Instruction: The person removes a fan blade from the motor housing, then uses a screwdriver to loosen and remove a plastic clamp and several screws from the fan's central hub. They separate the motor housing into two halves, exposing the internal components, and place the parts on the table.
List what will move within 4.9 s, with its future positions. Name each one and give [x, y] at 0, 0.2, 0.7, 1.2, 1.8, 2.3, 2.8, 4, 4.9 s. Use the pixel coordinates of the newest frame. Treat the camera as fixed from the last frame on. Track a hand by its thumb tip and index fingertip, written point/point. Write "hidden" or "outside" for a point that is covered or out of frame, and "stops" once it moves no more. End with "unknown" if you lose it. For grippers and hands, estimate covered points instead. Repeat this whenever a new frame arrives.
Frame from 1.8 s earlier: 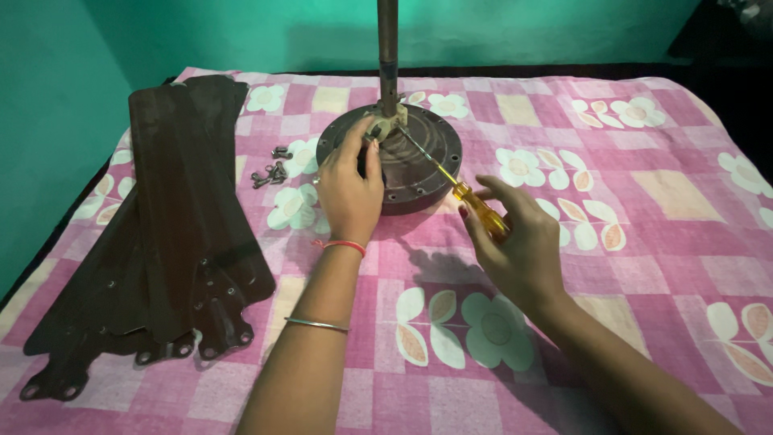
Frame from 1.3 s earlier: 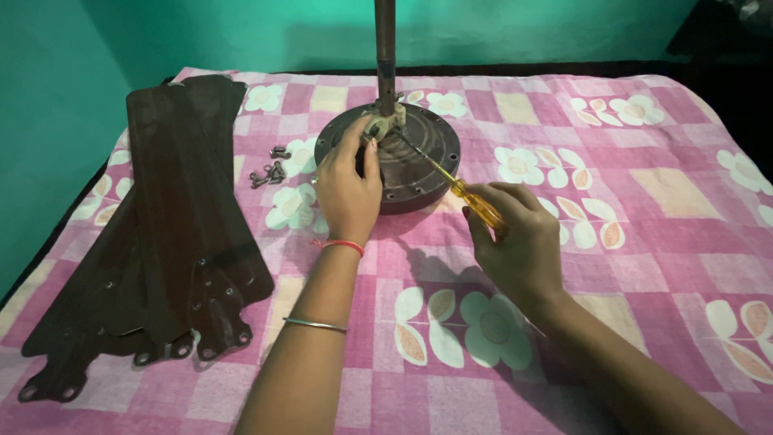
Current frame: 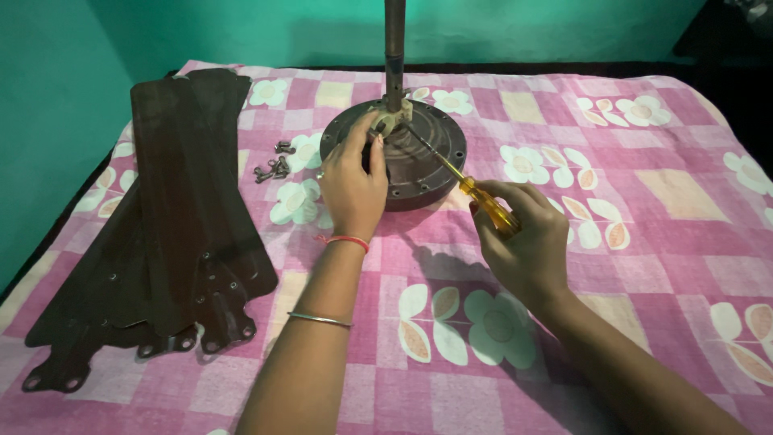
right hand: [475, 208]/[480, 184] [475, 207]/[481, 182] [476, 207]/[481, 183] [476, 207]/[485, 179] [474, 208]/[479, 183] [478, 204]/[480, 181] [474, 206]/[478, 181] [488, 193]/[479, 195] [474, 206]/[486, 179]

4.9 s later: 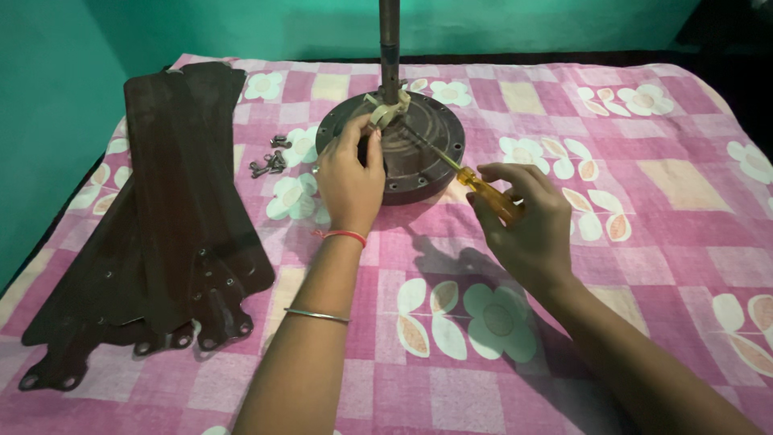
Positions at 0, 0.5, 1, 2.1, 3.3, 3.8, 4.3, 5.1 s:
yellow-handled screwdriver: [464, 175] [488, 194] [496, 207] stops
beige plastic clamp: [389, 111] [388, 111] [384, 111] [382, 119] [259, 200] [248, 197] [242, 196] [242, 196]
small metal screw: hidden hidden hidden hidden [387, 144] [283, 164] [288, 163] hidden
left hand: [375, 133]/[372, 118] [374, 134]/[369, 119] [379, 131]/[371, 126] [380, 131]/[373, 117] [250, 159]/[268, 152] [245, 170]/[241, 161] [227, 153]/[229, 145] [317, 130]/[308, 118]
right hand: [472, 199]/[484, 171] [503, 213]/[496, 182] [492, 190]/[484, 176] [402, 129]/[412, 125] [392, 152]/[397, 147] [295, 171]/[292, 167] [307, 182]/[297, 167] [421, 134]/[429, 115]

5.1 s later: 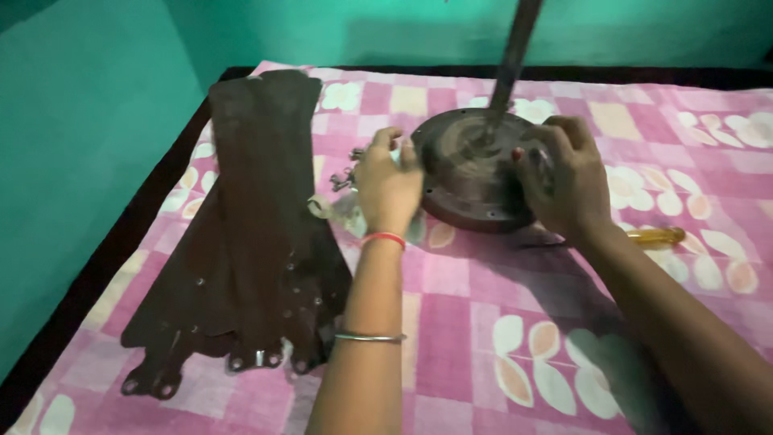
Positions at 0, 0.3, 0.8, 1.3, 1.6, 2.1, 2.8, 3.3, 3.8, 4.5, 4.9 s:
round brown fan motor housing with rod: [479, 164] [480, 163] [488, 168] [480, 166] [486, 168] [487, 168] [491, 167] [495, 169] [495, 169] [485, 170] [492, 171]
left hand: [405, 145]/[394, 132] [411, 156]/[388, 145] [406, 149]/[409, 141] [404, 166]/[395, 153] [404, 153]/[408, 142] [410, 157]/[409, 145] [412, 159]/[413, 145] [450, 153]/[424, 127] [501, 161]/[482, 112] [505, 127]/[493, 107] [502, 133]/[492, 103]
right hand: [521, 155]/[532, 135] [550, 157]/[550, 145] [546, 193]/[542, 214] [555, 167]/[537, 176] [553, 184]/[546, 202] [561, 164]/[543, 175] [584, 158]/[566, 162] [559, 149]/[564, 131] [547, 122]/[536, 119] [513, 104]/[492, 112] [519, 105]/[497, 115]

